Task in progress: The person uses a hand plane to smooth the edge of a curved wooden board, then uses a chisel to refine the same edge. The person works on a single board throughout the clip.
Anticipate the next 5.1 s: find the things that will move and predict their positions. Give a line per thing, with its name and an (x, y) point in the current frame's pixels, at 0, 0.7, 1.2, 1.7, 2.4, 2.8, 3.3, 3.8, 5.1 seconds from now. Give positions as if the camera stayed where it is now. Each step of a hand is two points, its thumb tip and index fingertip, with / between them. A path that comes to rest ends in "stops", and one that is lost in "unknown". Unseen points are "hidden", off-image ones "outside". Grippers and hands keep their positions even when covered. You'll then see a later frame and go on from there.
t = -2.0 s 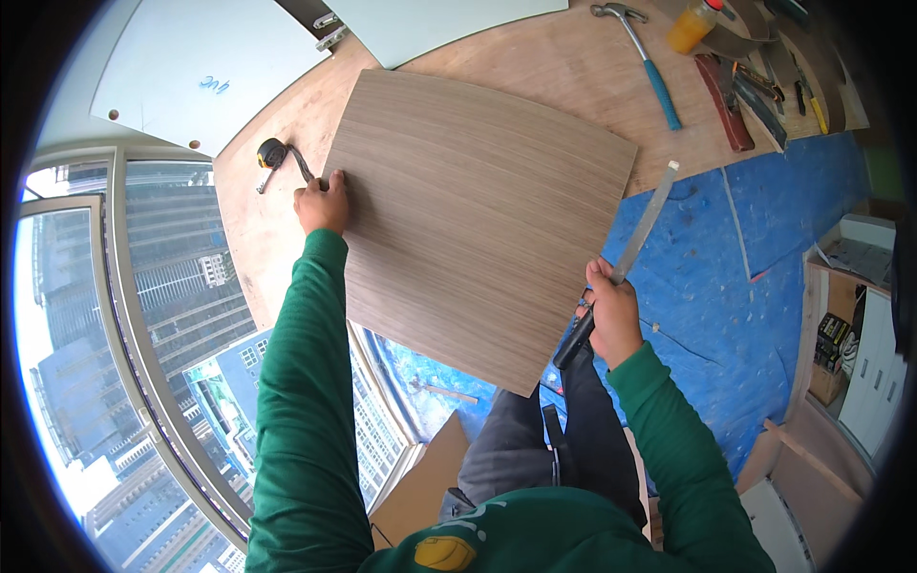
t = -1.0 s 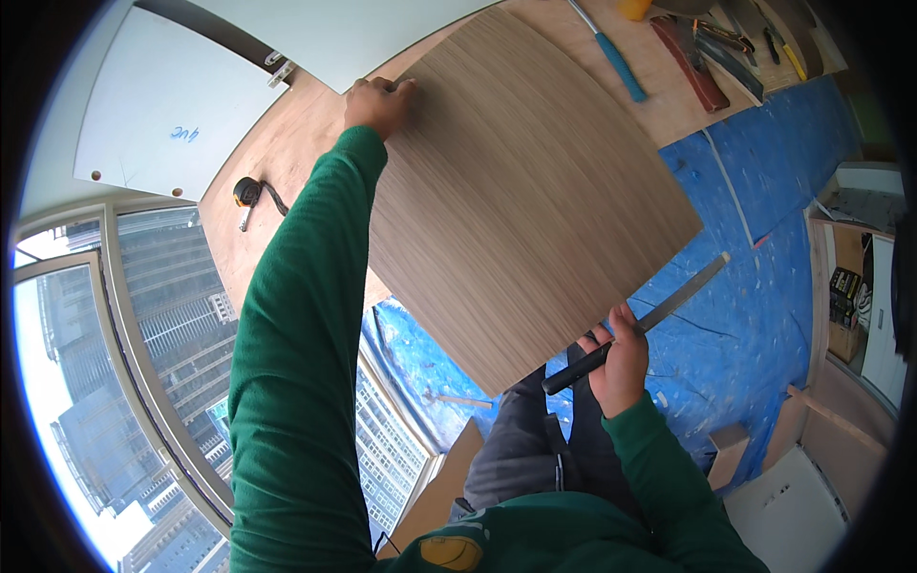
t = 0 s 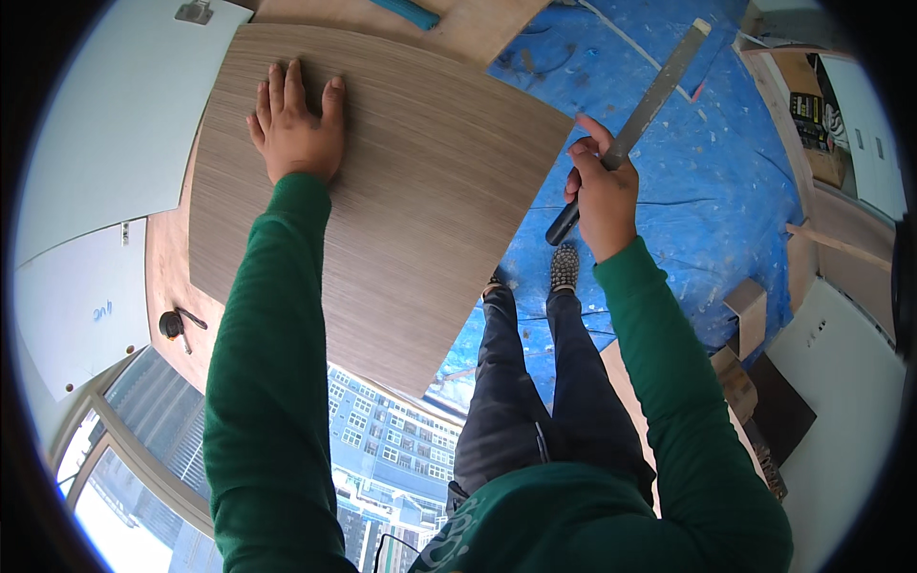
metal file with black handle: (622, 148) (602, 129) (600, 155) (590, 161) (586, 150) (604, 178) (595, 177) (596, 190) (595, 168)
right hand: (576, 141)/(575, 121) (591, 148)/(578, 121) (609, 175)/(592, 153) (595, 182)/(582, 158) (588, 165)/(585, 133) (601, 186)/(596, 199) (592, 177)/(593, 198) (592, 182)/(596, 206) (592, 172)/(601, 200)

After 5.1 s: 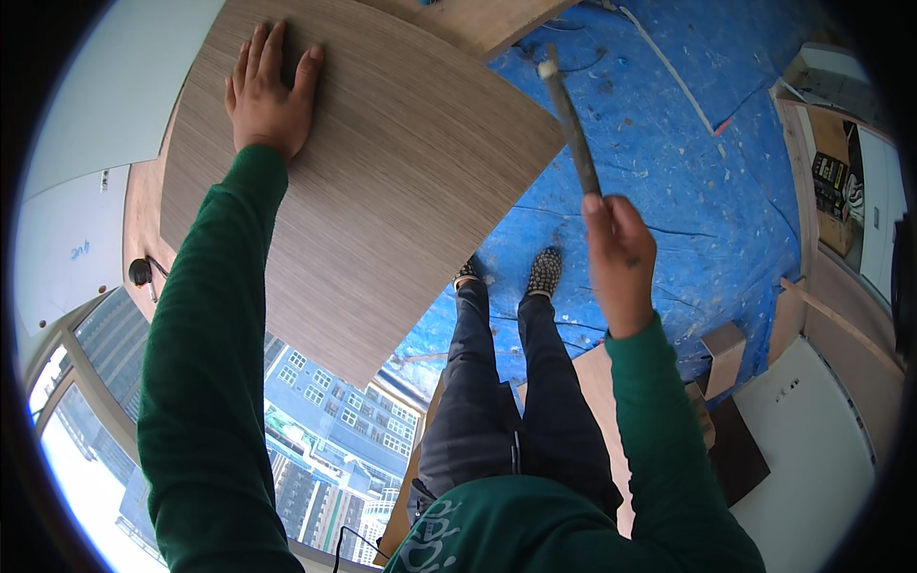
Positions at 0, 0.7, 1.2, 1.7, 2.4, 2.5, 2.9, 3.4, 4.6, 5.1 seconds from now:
metal file with black handle: (590, 189) (606, 126) (616, 145) (581, 172) (561, 245) (558, 231) (553, 246) (555, 219) (546, 240) (563, 229)
right hand: (585, 194)/(589, 225) (570, 125)/(574, 138) (601, 141)/(590, 168) (576, 176)/(571, 196) (555, 237)/(558, 267) (552, 215)/(558, 252) (546, 228)/(551, 262) (550, 203)/(550, 244) (539, 229)/(536, 265) (561, 227)/(557, 257)

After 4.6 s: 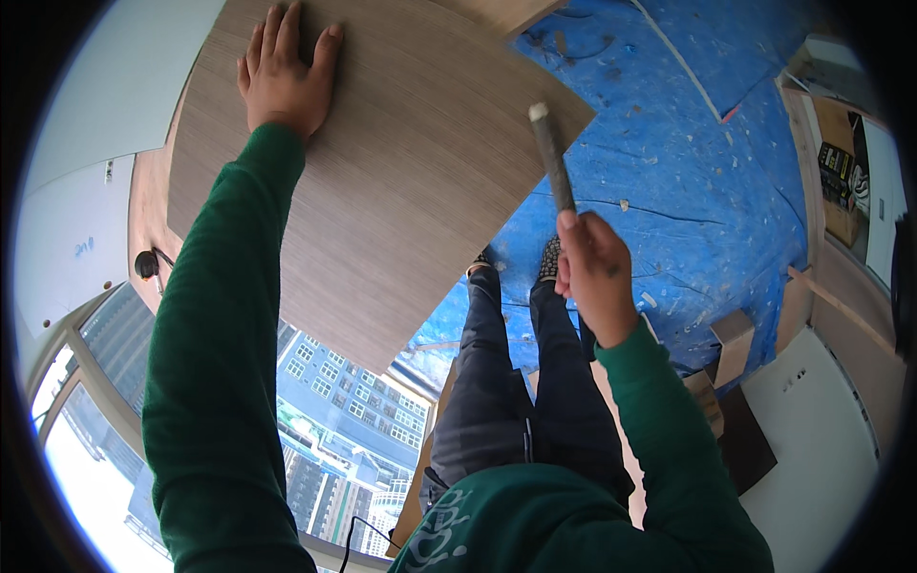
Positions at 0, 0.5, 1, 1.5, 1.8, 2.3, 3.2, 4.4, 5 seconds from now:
metal file with black handle: (569, 219) (585, 209) (562, 189) (555, 189) (536, 250) (552, 184) (585, 158) (522, 302) (498, 322)
right hand: (562, 208)/(558, 245) (584, 206)/(579, 237) (556, 192)/(554, 227) (548, 204)/(550, 239) (528, 230)/(537, 265) (548, 194)/(544, 226) (581, 149)/(576, 196) (515, 302)/(521, 318) (492, 319)/(500, 335)

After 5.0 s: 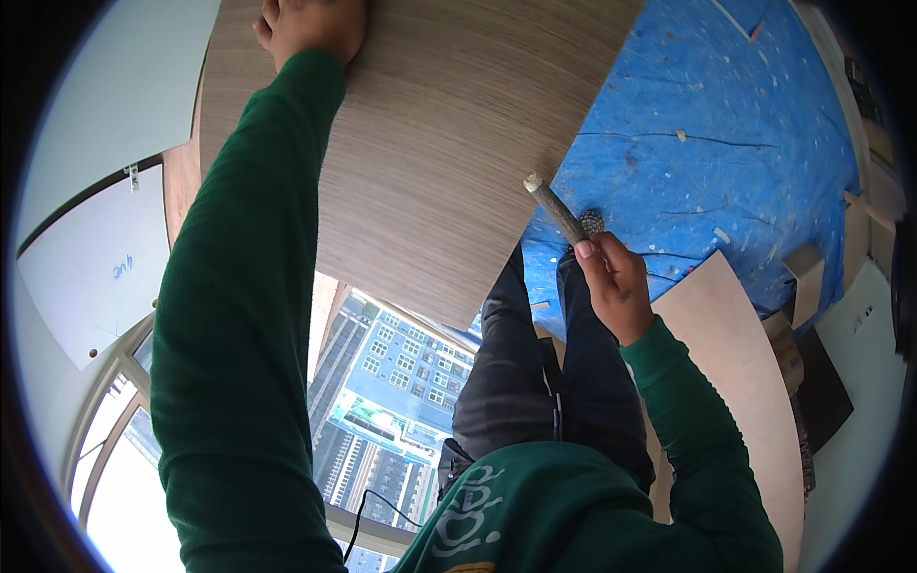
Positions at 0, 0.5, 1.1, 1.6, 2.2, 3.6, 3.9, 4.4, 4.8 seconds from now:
metal file with black handle: (586, 249) (597, 154) (604, 166) (588, 143) (585, 123) (567, 280) (573, 277) (566, 234) (564, 200)
right hand: (579, 245)/(590, 265) (588, 158)/(595, 195) (596, 160)/(599, 199) (584, 144)/(592, 180) (578, 131)/(589, 173) (555, 281)/(573, 299) (566, 280)/(580, 296) (556, 231)/(573, 260) (556, 207)/(565, 236)

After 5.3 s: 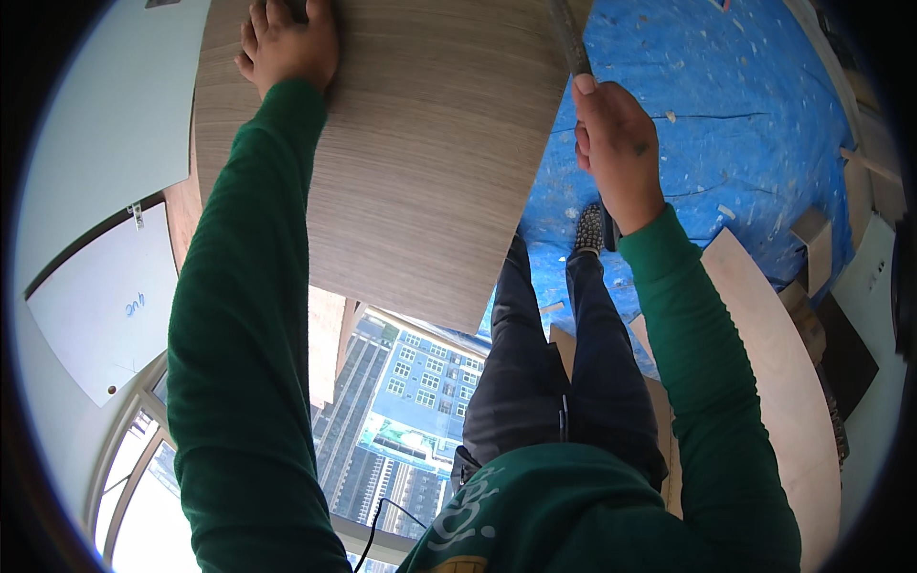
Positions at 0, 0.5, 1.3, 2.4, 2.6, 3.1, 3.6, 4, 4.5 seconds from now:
wood-grain laminated board: (390, 96) (391, 99) (393, 115) (393, 104) (393, 105) (394, 106) (390, 107) (382, 116) (377, 155)
metal file with black handle: (585, 83) (569, 250) (541, 273) (543, 242) (540, 271) (551, 234) (579, 189) (588, 310) (529, 344)
left hand: outside outside outside outside outside outside outside (342, 24)/outside (342, 91)/(295, 56)
right hand: (565, 85)/(582, 128) (535, 250)/(557, 251) (533, 273)/(553, 293) (534, 248)/(544, 273) (532, 259)/(547, 282) (546, 217)/(558, 247) (527, 185)/(569, 187) (577, 316)/(590, 277) (536, 352)/(520, 331)

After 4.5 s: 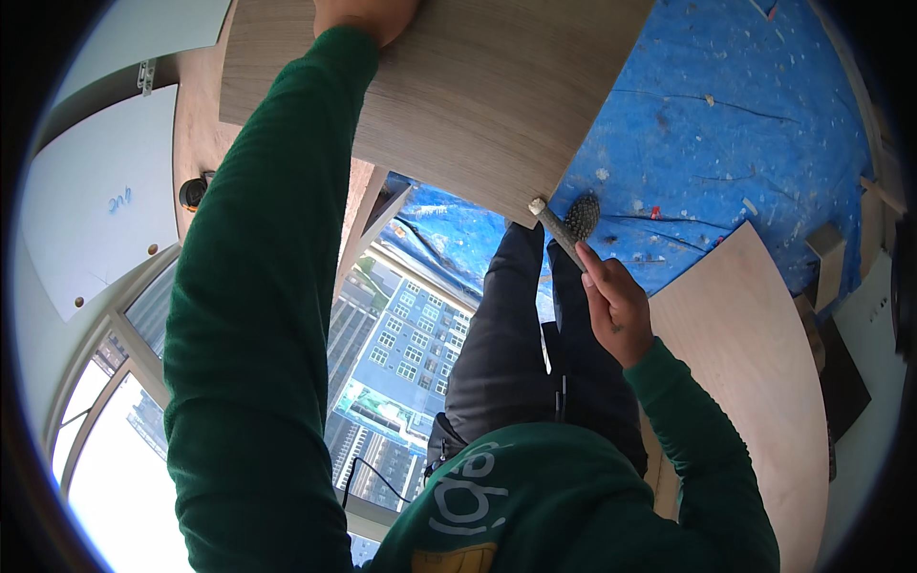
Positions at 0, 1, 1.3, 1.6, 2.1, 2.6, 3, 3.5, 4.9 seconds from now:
metal file with black handle: (585, 264) (564, 251) (564, 207) (566, 243) (558, 247) (555, 242) (559, 250) (562, 209) (589, 147)
right hand: (587, 279)/(580, 242) (561, 257)/(557, 226) (561, 233)/(556, 196) (568, 259)/(559, 226) (564, 257)/(554, 225) (568, 257)/(556, 223) (564, 257)/(556, 220) (565, 230)/(565, 188) (589, 180)/(591, 132)

